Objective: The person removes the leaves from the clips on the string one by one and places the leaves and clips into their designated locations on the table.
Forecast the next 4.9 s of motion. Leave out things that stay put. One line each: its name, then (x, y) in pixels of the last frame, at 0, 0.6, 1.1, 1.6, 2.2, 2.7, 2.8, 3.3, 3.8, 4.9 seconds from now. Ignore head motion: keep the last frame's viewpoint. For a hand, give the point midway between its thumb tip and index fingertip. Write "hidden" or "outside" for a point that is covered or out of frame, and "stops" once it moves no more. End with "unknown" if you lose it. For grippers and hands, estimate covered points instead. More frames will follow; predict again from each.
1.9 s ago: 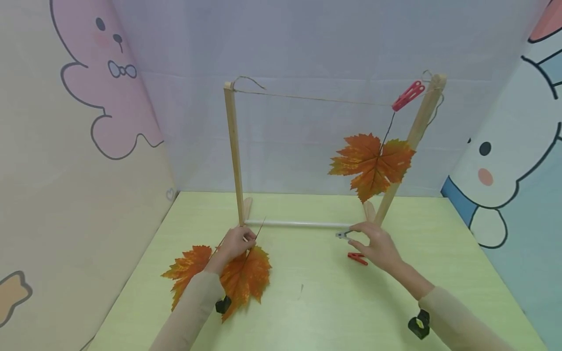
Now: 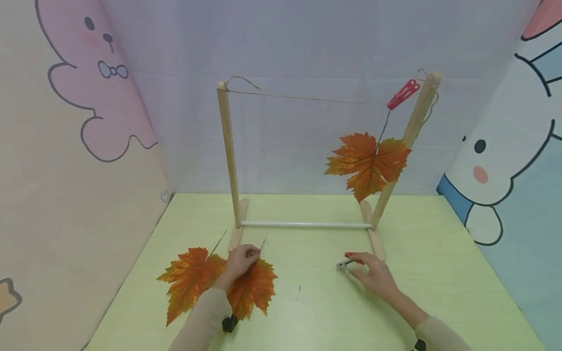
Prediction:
gray clothespin: (345, 265) (352, 270) (355, 271) stops
left hand: (258, 255) (259, 255) (258, 255) (258, 255) (258, 255) (257, 256) (257, 255) (258, 248) (270, 238) (305, 225)
right hand: (348, 264) (358, 272) (362, 274) (363, 274) (363, 273) (361, 272) (361, 271) (363, 267) (364, 257) (363, 233)

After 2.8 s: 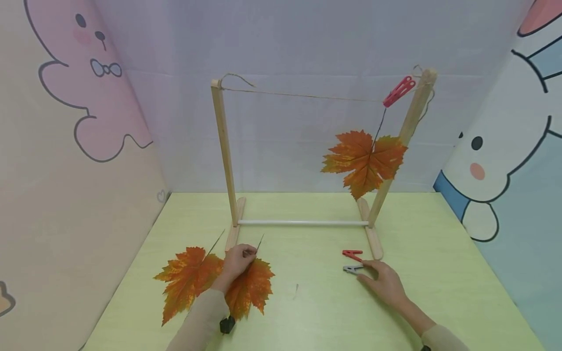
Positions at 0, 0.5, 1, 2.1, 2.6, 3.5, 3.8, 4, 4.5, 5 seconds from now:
left hand: (255, 254) (255, 247) (267, 236) (302, 223) (316, 214) (331, 199) (337, 192) (342, 188) (354, 178) (364, 161)
right hand: (359, 269) (361, 264) (361, 254) (360, 231) (363, 212) (370, 186) (374, 177) (376, 169) (374, 157) (378, 139)

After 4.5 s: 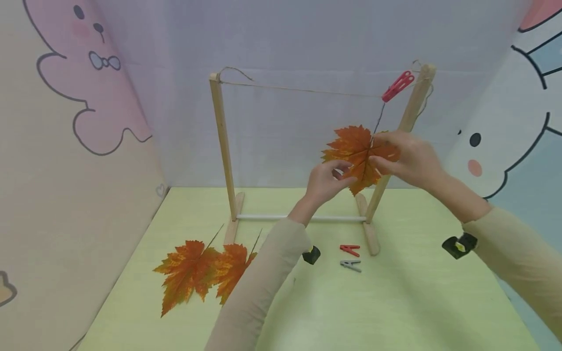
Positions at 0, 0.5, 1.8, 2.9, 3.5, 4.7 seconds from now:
left hand: (352, 174) (362, 156) (371, 127) (376, 132) (376, 137) (373, 138)
right hand: (372, 152) (376, 134) (381, 113) (383, 108) (399, 85) (405, 82)

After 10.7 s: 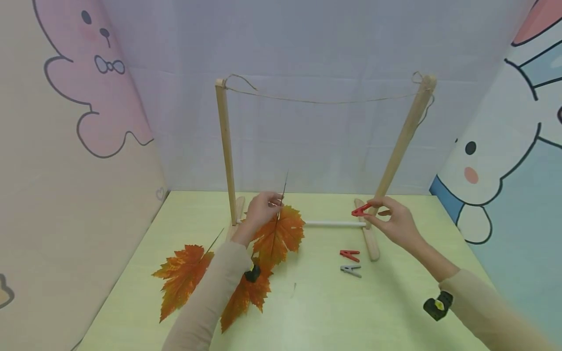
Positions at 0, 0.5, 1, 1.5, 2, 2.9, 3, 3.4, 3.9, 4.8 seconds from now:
orange maple leaf: (277, 233) (278, 245) (279, 255) (281, 266) (286, 276) (286, 280) stops
red clothespin: (362, 211) (361, 225) (360, 233) (359, 242) (356, 247) (356, 256) (356, 256) (355, 266) (354, 277) (352, 283)
left hand: (282, 202) (282, 212) (280, 221) (279, 230) (282, 241) (279, 249) stops
right hand: (366, 211) (365, 225) (364, 233) (363, 240) (360, 245) (360, 255) (360, 256) (359, 263) (357, 276) (358, 284)

